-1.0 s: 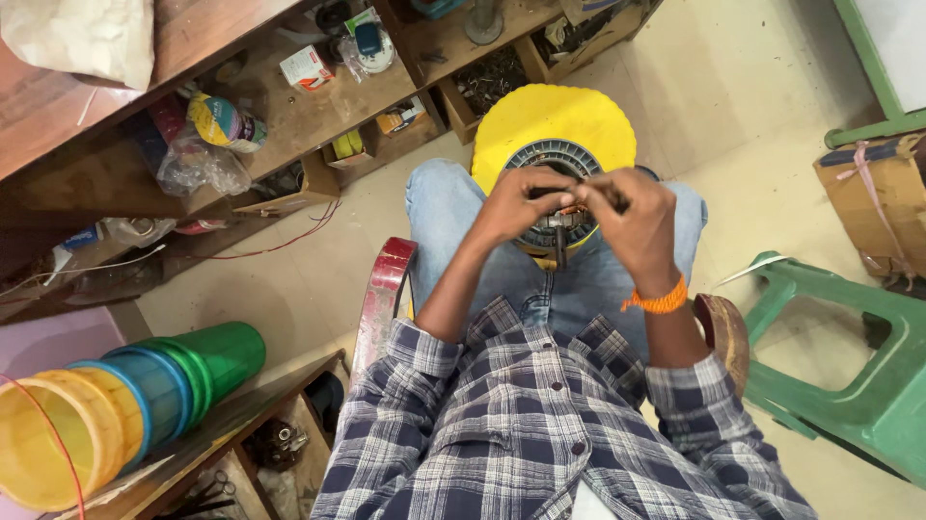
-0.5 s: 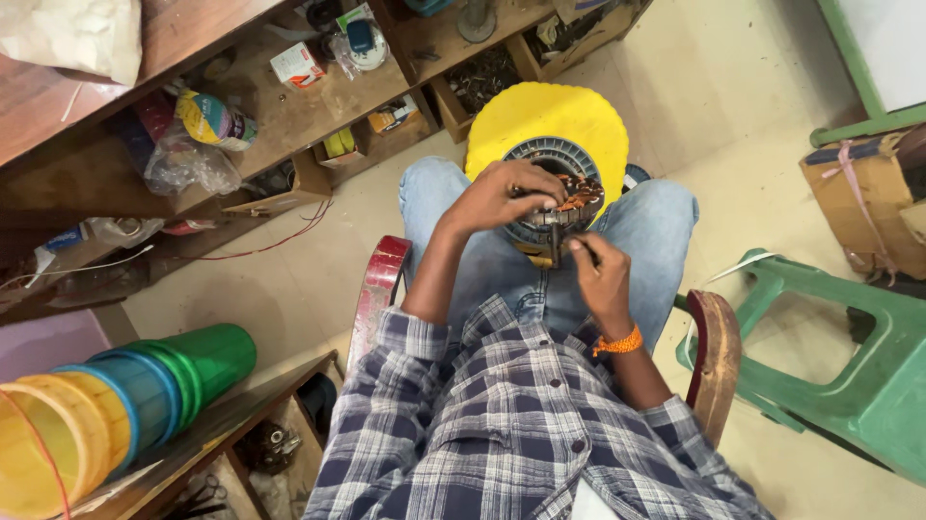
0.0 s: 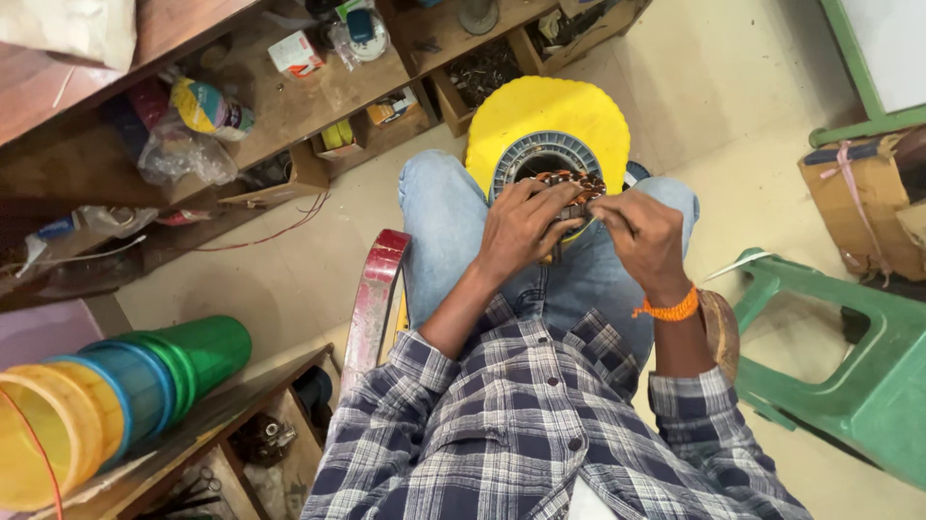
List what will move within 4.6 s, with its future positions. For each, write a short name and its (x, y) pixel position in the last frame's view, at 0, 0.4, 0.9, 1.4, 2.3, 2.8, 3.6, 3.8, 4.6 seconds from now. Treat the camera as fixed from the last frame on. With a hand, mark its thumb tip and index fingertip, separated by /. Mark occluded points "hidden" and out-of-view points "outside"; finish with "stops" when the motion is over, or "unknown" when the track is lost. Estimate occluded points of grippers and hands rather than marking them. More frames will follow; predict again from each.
left hand: (578, 225)/(576, 186) (580, 200)/(566, 166) (553, 202)/(560, 191) (577, 227)/(579, 190) (570, 225)/(569, 188) (568, 225)/(567, 185) (568, 225)/(564, 179) (565, 214)/(558, 189) (544, 207)/(549, 198)
right hand: (600, 207)/(599, 201) (576, 171)/(587, 167) (561, 234)/(566, 230) (628, 237)/(627, 232) (607, 185)/(610, 178) (592, 190)/(598, 182) (565, 164)/(569, 161) (561, 171)/(564, 166) (558, 235)/(563, 240)

